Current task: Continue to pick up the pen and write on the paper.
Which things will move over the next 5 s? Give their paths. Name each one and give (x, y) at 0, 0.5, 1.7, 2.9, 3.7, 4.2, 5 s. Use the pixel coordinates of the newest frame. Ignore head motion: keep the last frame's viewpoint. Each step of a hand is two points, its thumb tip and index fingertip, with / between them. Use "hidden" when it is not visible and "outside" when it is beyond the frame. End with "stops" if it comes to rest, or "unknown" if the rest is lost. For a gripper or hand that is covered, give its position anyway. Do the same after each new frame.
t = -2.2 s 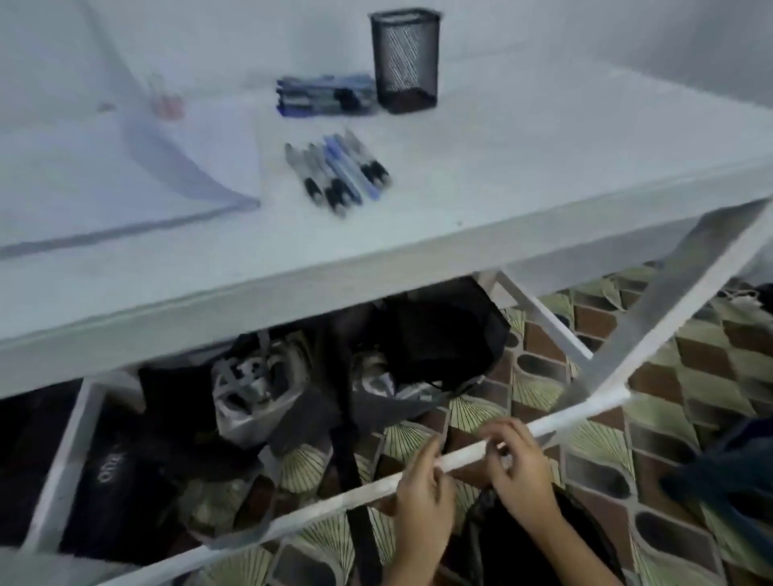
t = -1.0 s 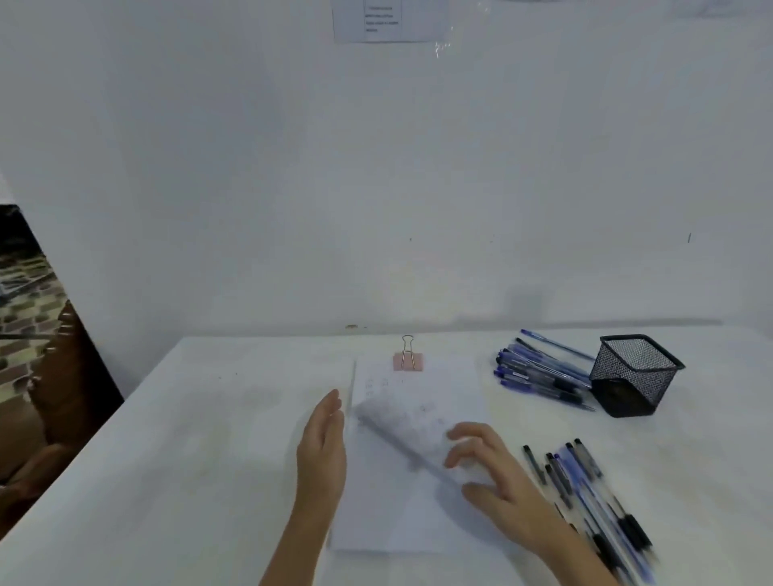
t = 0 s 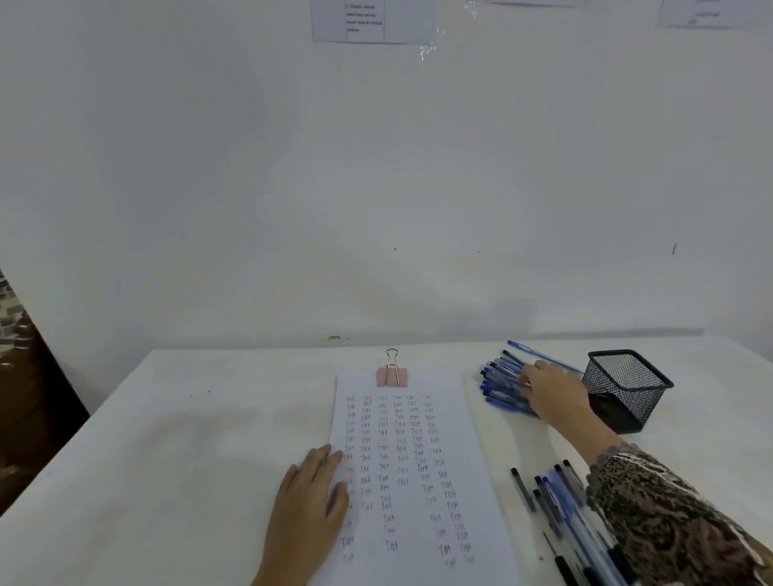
black retractable pen: hidden (540, 391) (474, 375) (470, 372) (474, 373) (463, 401) (563, 497)
left hand: (337, 485)/(338, 437) (338, 484)/(339, 440) (342, 463)/(333, 420) (343, 457)/(335, 420) (345, 440)/(338, 409) stops
right hand: (524, 379)/(522, 373) (522, 381)/(525, 374) (444, 372)/(455, 369) (445, 385)/(463, 384) (448, 383)/(464, 385) (471, 380)/(456, 376) (550, 483)/(561, 489)

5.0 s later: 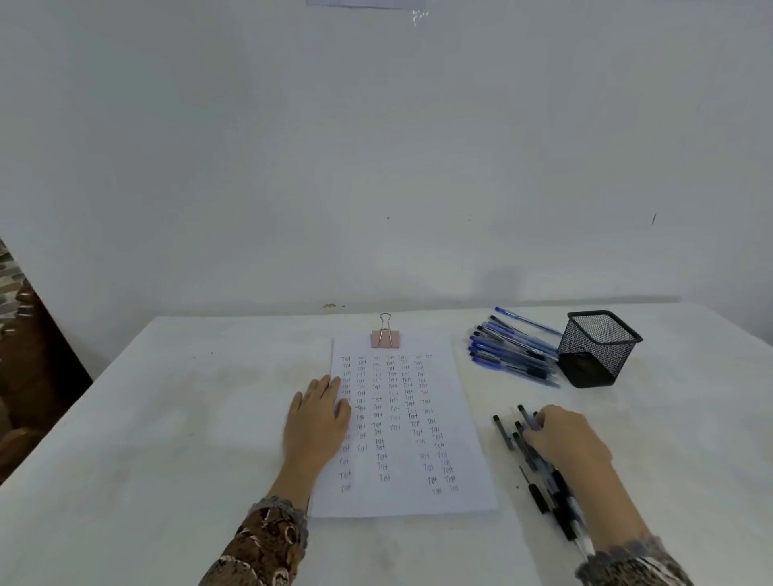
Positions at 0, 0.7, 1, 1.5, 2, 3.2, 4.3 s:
blue ballpoint pen: hidden (508, 368) (501, 340) (496, 341) (464, 334) (463, 340) (486, 338)
right hand: (529, 428)/(538, 433) (492, 365)/(492, 359) (500, 317)/(491, 322) (531, 319)/(512, 332) (448, 316)/(447, 321) (437, 350)/(453, 345) (451, 333)/(465, 340)

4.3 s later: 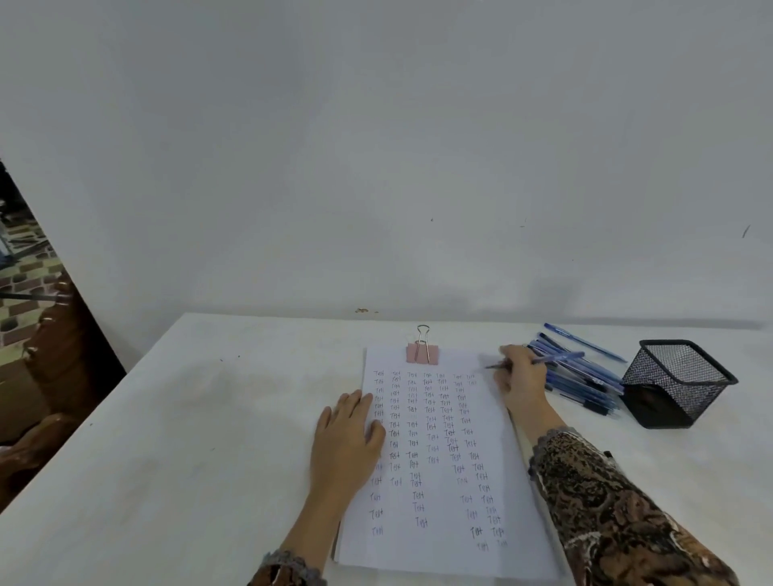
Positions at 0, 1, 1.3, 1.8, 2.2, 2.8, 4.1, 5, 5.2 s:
blue ballpoint pen: (535, 360) (573, 447) (581, 484) stops
blue ballpoint pen: hidden hidden hidden (586, 366) (583, 364) (517, 361) (511, 365) stops
right hand: (497, 353)/(514, 364) (565, 435)/(564, 440) (569, 462)/(586, 465) (597, 373)/(592, 358) (599, 365)/(595, 354) (554, 332)/(520, 358) (483, 380)/(503, 376) stops

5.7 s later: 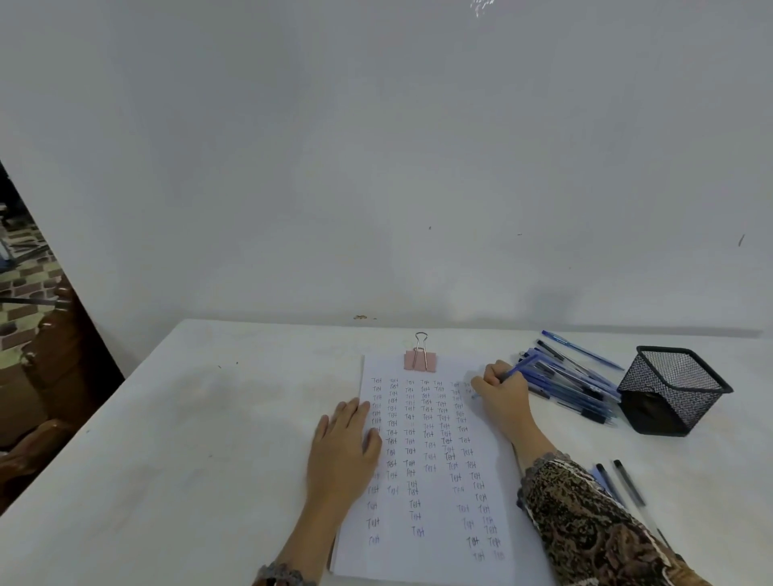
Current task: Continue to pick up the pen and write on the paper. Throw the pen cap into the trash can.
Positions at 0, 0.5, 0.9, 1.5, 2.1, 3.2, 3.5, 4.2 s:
blue ballpoint pen: (507, 373) (526, 385) (519, 450) (525, 520) outside hidden hidden hidden
left hand: (371, 421)/(364, 389) (370, 422)/(364, 393) (363, 450)/(362, 420) (364, 519)/(372, 477) outside outside outside outside
right hand: (481, 386)/(501, 384) (491, 377)/(502, 392) (482, 436)/(488, 441) (482, 494)/(486, 503) outside outside outside outside

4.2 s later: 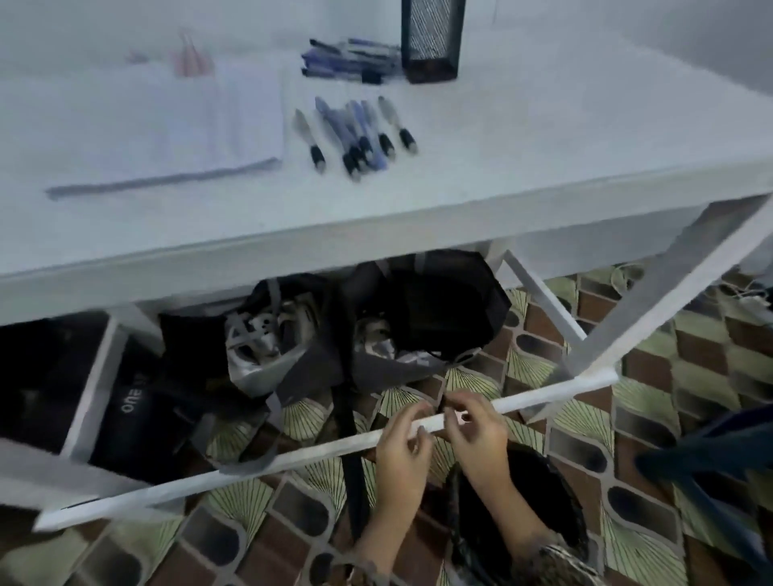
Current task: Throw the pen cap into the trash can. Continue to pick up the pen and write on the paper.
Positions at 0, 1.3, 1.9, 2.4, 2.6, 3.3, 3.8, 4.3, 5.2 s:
blue retractable pen: hidden hidden (357, 95) outside (288, 50) (314, 74) (295, 72) (296, 69) (301, 68)
left hand: (424, 428)/(430, 403) (108, 110)/(100, 81) (106, 103)/(104, 77) (103, 99)/(116, 92) (109, 110)/(121, 95) (106, 102)/(111, 82) stops
right hand: (448, 408)/(444, 399) (277, 54)/(264, 47) (326, 27)/(336, 36) outside outside (260, 64)/(263, 37) (248, 69)/(249, 38) (252, 65)/(250, 37) (259, 68)/(255, 36)

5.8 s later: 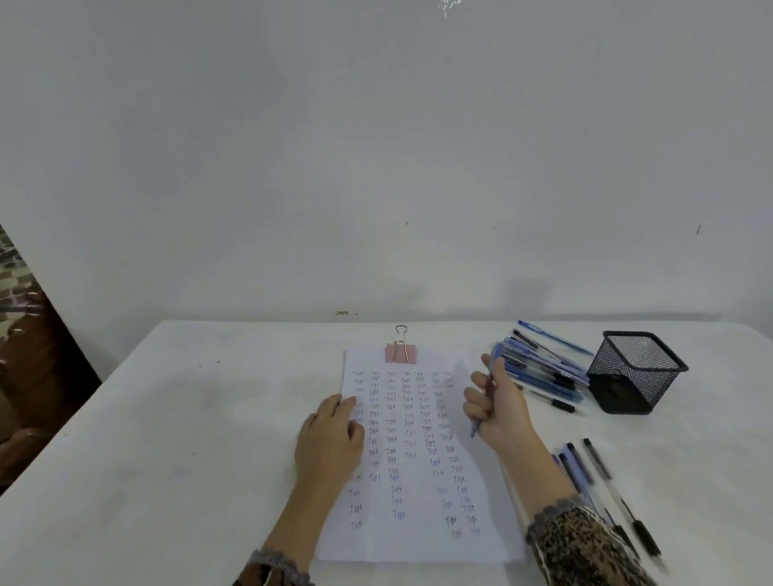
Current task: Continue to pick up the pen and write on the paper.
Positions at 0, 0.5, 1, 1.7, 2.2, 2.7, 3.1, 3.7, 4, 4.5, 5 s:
blue retractable pen: (487, 389) (555, 397) (581, 472) stops
clear pen with black grip: (545, 399) (545, 399) (545, 399) (510, 333) (476, 375) (490, 364) (489, 363) (488, 373) (492, 361) (479, 358) (486, 366)
right hand: (492, 359)/(479, 359) (547, 393)/(539, 409) (581, 450)/(595, 455) (510, 304)/(503, 322) (491, 344)/(470, 339) (512, 337)/(486, 341) (533, 349)/(508, 360) (518, 346)/(503, 342) (510, 346)/(478, 345) (453, 364)/(460, 359) (458, 381)/(481, 375)

